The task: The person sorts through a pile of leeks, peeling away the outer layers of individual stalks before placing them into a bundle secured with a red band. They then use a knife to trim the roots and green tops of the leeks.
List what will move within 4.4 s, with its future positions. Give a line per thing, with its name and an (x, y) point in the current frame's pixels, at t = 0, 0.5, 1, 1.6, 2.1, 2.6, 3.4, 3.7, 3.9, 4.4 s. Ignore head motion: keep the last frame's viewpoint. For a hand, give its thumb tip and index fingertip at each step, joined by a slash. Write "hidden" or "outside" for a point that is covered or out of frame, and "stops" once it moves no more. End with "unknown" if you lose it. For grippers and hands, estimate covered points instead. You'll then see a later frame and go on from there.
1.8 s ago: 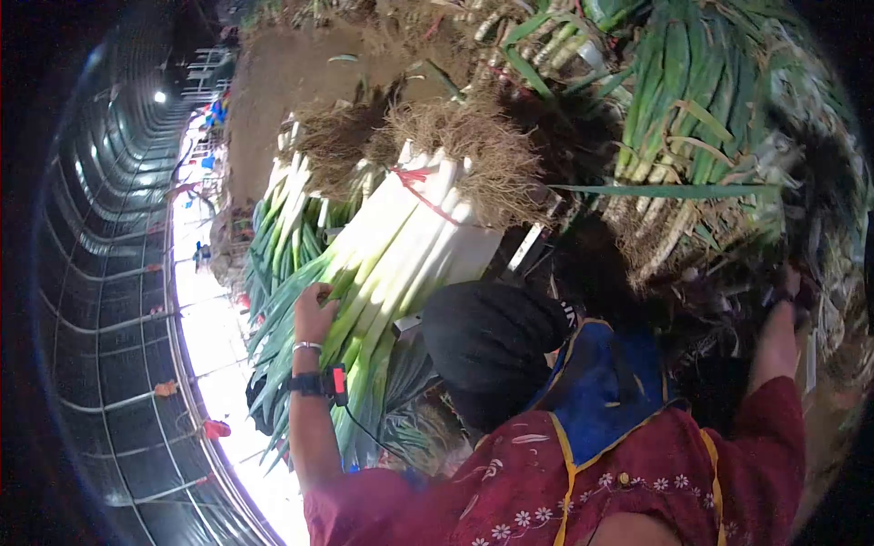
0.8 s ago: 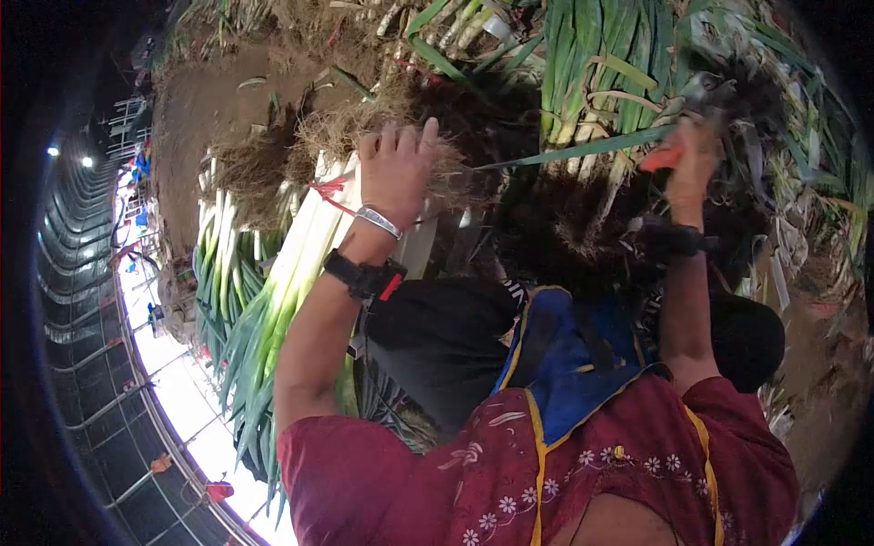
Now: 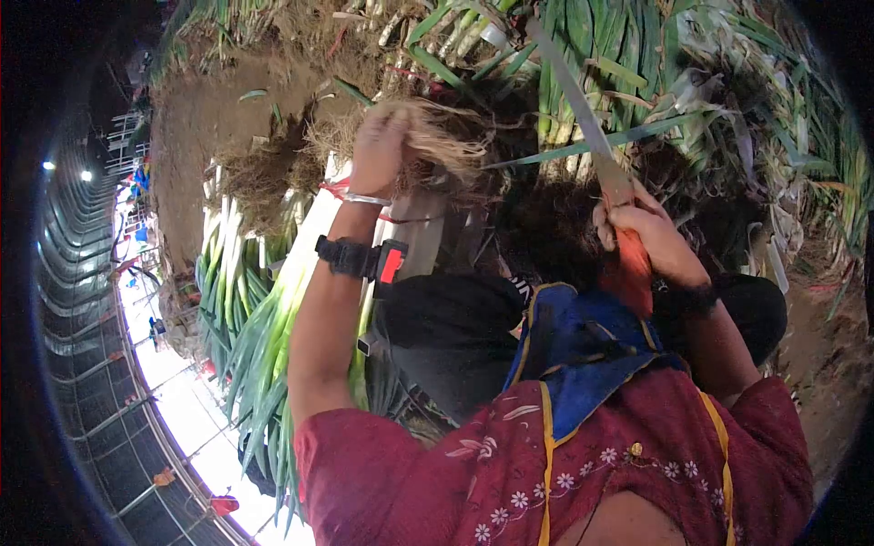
long knife with orange-wrapped handle: (605, 167) (539, 218) (511, 215) (528, 220) (516, 223) (427, 201) (563, 202) (537, 180) (512, 177) (440, 153)
left hand: (406, 113)/(412, 109) (380, 85)/(383, 104) (425, 74)/(424, 92) (389, 75)/(395, 95) (417, 72)/(414, 92) (475, 65)/(450, 47) (426, 153)/(404, 134) (405, 92)/(409, 94) (411, 74)/(417, 82) (431, 67)/(435, 76)
right hand: (616, 214)/(600, 190) (587, 242)/(562, 248) (533, 237)/(526, 248) (577, 279)/(559, 246) (551, 255)/(533, 258) (419, 195)/(420, 219) (596, 211)/(586, 234) (580, 184)/(569, 210) (544, 177)/(562, 206) (446, 153)/(459, 169)

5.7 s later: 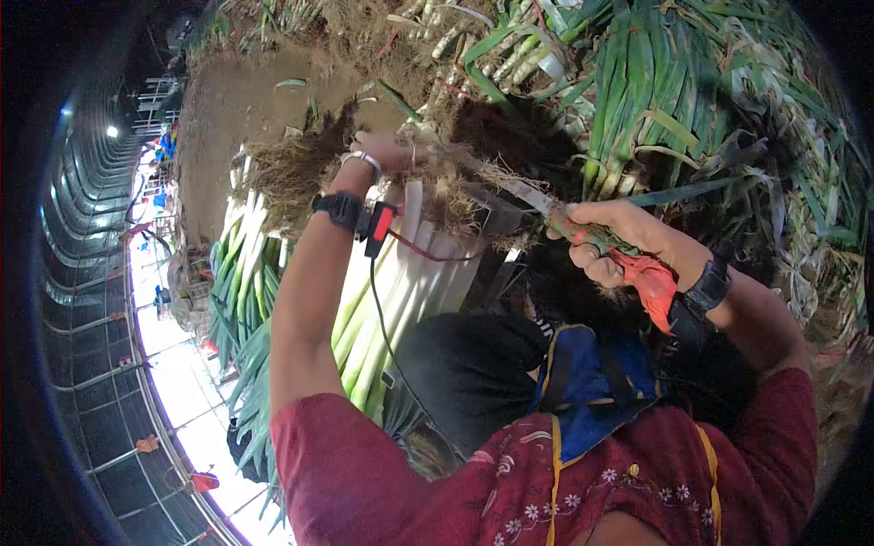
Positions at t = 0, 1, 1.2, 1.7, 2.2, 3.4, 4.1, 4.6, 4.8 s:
long knife with orange-wrapped handle: (546, 207) (559, 201) (528, 194) (475, 190) (401, 117) (441, 182) (533, 139) (653, 281) (671, 316)
left hand: (417, 162)/(392, 140) (416, 118)/(417, 114) (400, 96)/(401, 114) (428, 101)/(416, 121) outside/(367, 17) (356, 167)/(349, 176) (284, 130)/(295, 118) (514, 249)/(513, 240) (505, 248)/(500, 246)
right hand: (571, 210)/(571, 237) (585, 209)/(565, 231) (564, 198)/(539, 227) (488, 186)/(497, 210) (403, 117)/(423, 145) (469, 192)/(485, 211) (536, 155)/(538, 175) (651, 294)/(649, 308) (674, 335)/(661, 343)

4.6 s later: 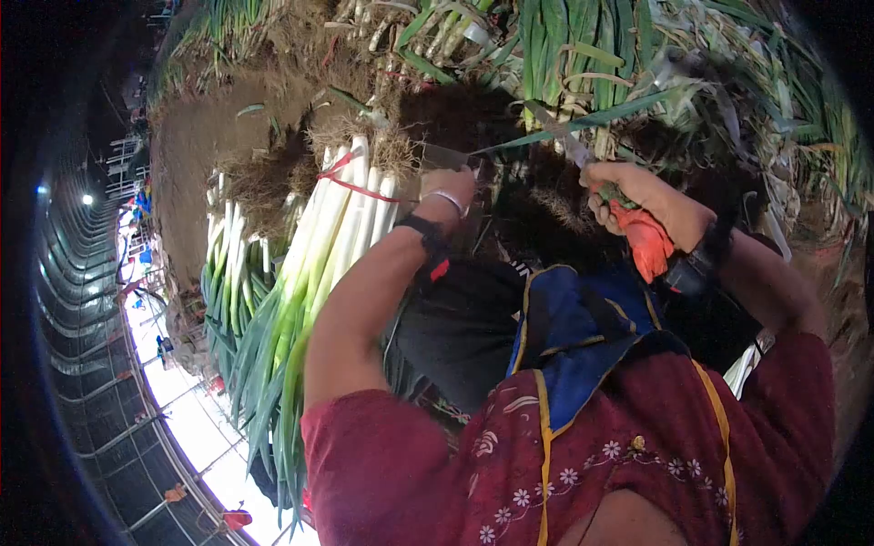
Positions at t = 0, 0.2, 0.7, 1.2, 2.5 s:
long knife with orange-wrapped handle: (584, 158) (610, 179) (603, 246) (600, 223) (618, 105)
left hand: (464, 186)/(463, 180) (457, 189)/(453, 190) (441, 197)/(439, 196) (438, 207)/(438, 208) (523, 271)/(543, 221)
right hand: (587, 171)/(592, 187) (619, 196)/(613, 213) (638, 268)/(626, 286) (663, 264)/(662, 245) (683, 136)/(672, 123)

